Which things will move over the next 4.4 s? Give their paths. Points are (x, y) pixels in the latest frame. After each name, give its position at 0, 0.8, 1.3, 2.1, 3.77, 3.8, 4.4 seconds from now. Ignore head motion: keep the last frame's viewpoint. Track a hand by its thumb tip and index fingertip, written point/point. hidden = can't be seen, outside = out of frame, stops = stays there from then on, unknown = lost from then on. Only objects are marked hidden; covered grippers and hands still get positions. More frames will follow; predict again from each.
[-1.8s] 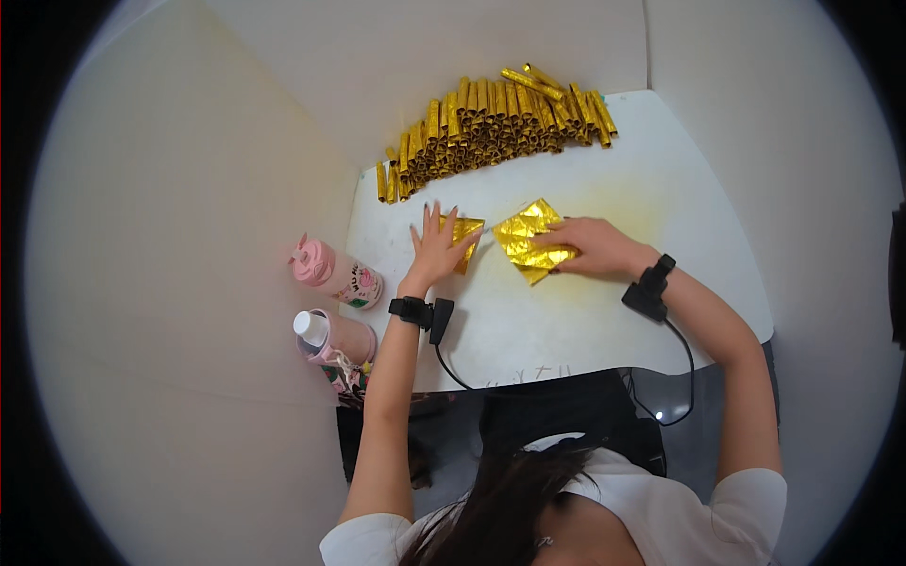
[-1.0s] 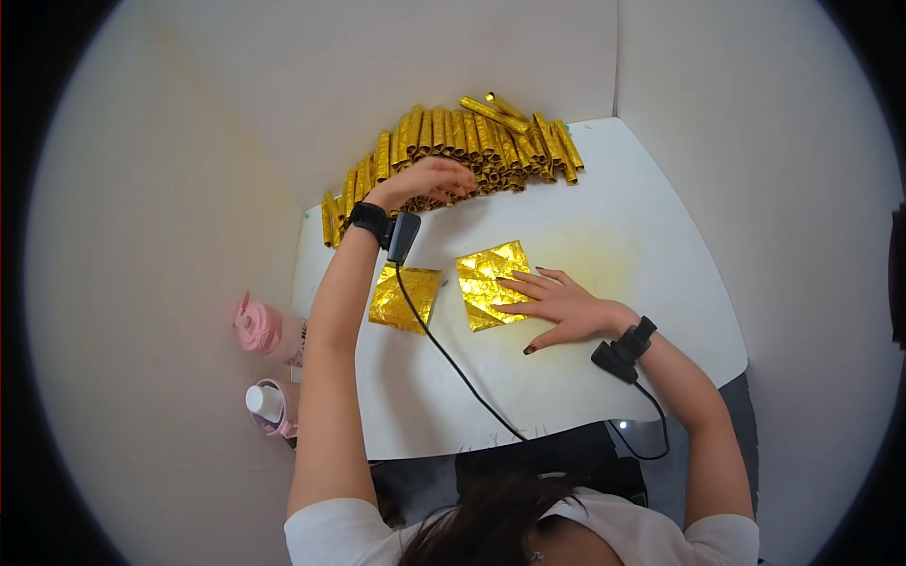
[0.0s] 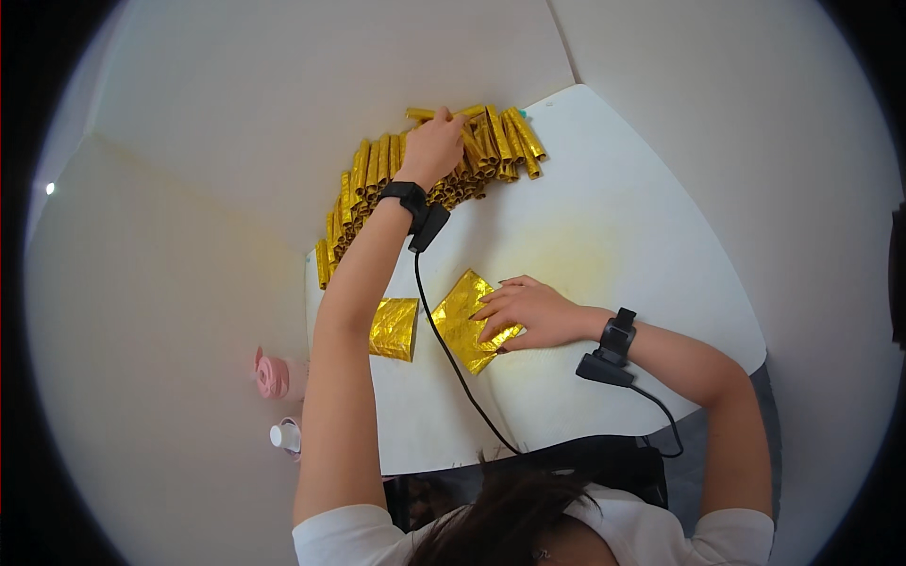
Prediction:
gold foil paper sheet with tan back: (476, 321) (469, 322) (472, 321) (470, 322) (486, 289) (486, 290) (486, 282)
rolled gold foil tube: (433, 116) (438, 117) (443, 116) (413, 112) hidden hidden hidden
left hand: (458, 140)/(462, 121) (447, 149)/(442, 133) (459, 138)/(444, 128) (398, 128)/(386, 122) (398, 229)/(406, 213) (393, 228)/(401, 212) (394, 242)/(408, 230)
right hand: (505, 348)/(490, 341) (501, 349)/(486, 341) (504, 347)/(489, 340) (502, 348)/(487, 341) (511, 313)/(497, 304) (509, 317)/(497, 307) (414, 217)/(415, 227)

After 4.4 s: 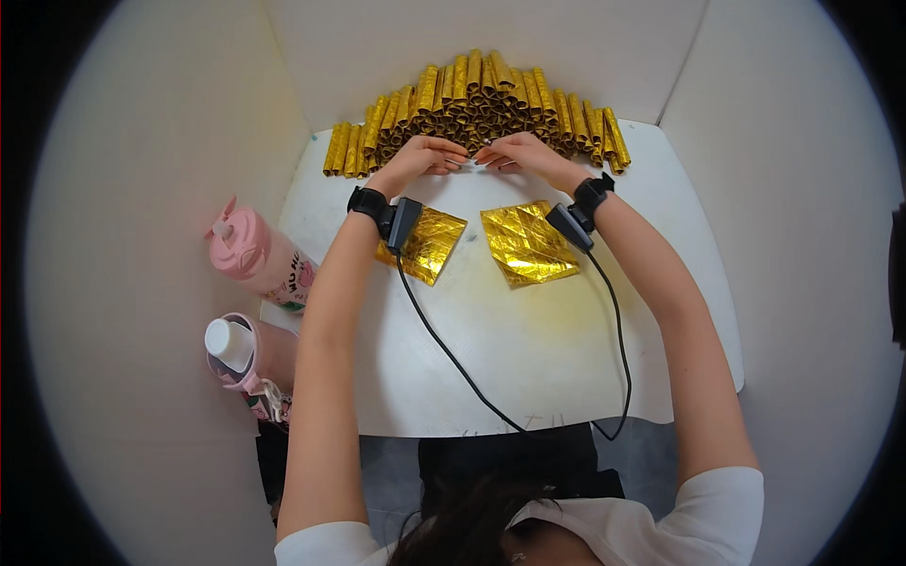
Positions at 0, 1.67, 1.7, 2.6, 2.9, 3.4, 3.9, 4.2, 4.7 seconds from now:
gold foil paper sheet with tan back: (528, 243) (528, 243) (528, 243) (524, 241) (531, 204) (536, 203) (527, 219) (536, 225) (531, 230)
left hand: (446, 159)/(464, 156) (291, 160)/(306, 152) (291, 161)/(303, 152) (330, 152)/(326, 150) (394, 157)/(383, 140) (522, 223)/(502, 195) (498, 224)/(492, 219) (513, 233)/(505, 227) (498, 228)/(492, 230)
right hand: (489, 146)/(478, 156) (594, 168)/(588, 182) (599, 174)/(595, 189) (563, 263)/(526, 222) (557, 242)/(529, 217) (578, 198)/(566, 189) (569, 210)/(562, 211) (577, 208)/(567, 207) (564, 219)/(555, 217)

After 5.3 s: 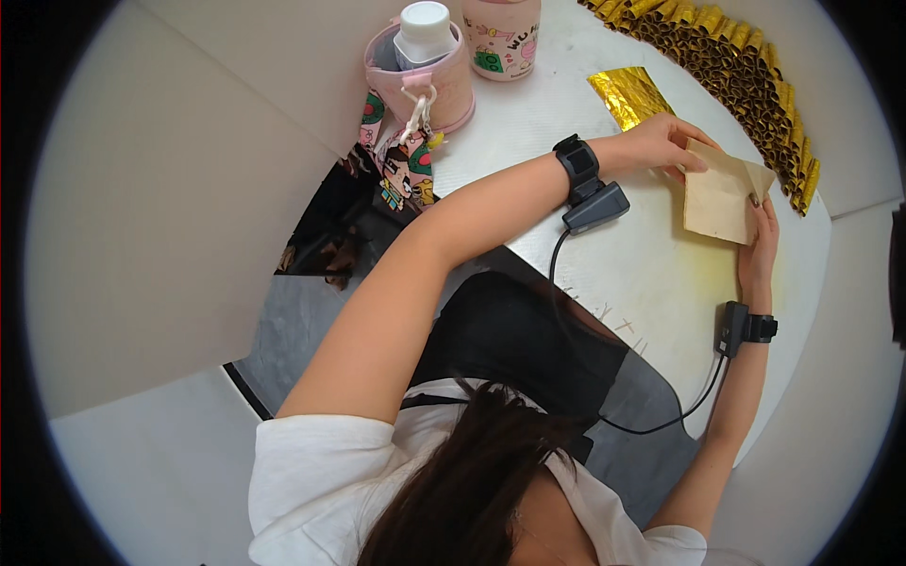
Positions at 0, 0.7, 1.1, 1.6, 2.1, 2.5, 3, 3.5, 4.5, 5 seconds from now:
gold foil paper sheet with tan back: (725, 192) (717, 174) (693, 184) (698, 184) (684, 189) (688, 190) (686, 207) (691, 191) (676, 198) (667, 205)
left hand: (708, 171)/(717, 157) (708, 175)/(701, 162) (705, 167)/(696, 156) (717, 165)/(713, 158) (705, 166)/(695, 162) (708, 167)/(707, 157) (688, 209)/(694, 180) (689, 163)/(690, 142) (694, 169)/(694, 159) (687, 152)/(677, 159)
right hand: (753, 202)/(750, 184) (744, 201)/(743, 195) (730, 203)/(727, 201) (735, 200)/(726, 192) (722, 203)/(716, 196) (728, 201)/(724, 190) (727, 209)/(727, 195) (735, 209)/(730, 195) (724, 211)/(722, 190) (721, 211)/(711, 196)

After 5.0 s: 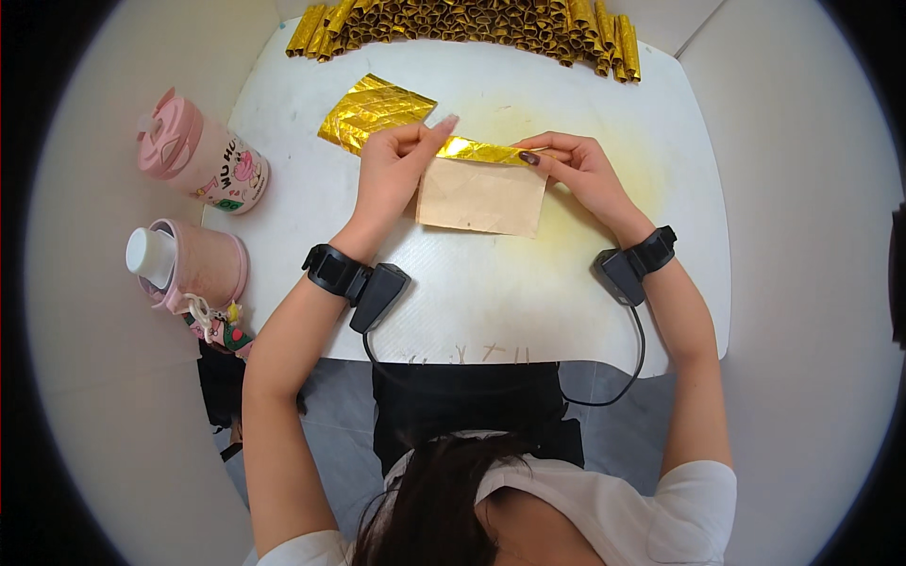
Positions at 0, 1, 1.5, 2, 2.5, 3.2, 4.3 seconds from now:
gold foil paper sheet with tan back: (483, 185) (493, 198) (499, 178) (505, 167) (501, 162) (493, 153) (504, 143)
left hand: (451, 134)/(449, 145) (471, 162)/(474, 158) (467, 155)/(465, 125) (463, 146)/(459, 125) (473, 167)/(488, 154) (488, 177)/(483, 142) (497, 196)/(481, 123)
right hand: (530, 160)/(513, 151) (523, 164)/(514, 163) (537, 141)/(525, 109) (551, 194)/(525, 177) (526, 170)/(518, 154) (529, 144)/(521, 133) (527, 156)/(511, 135)

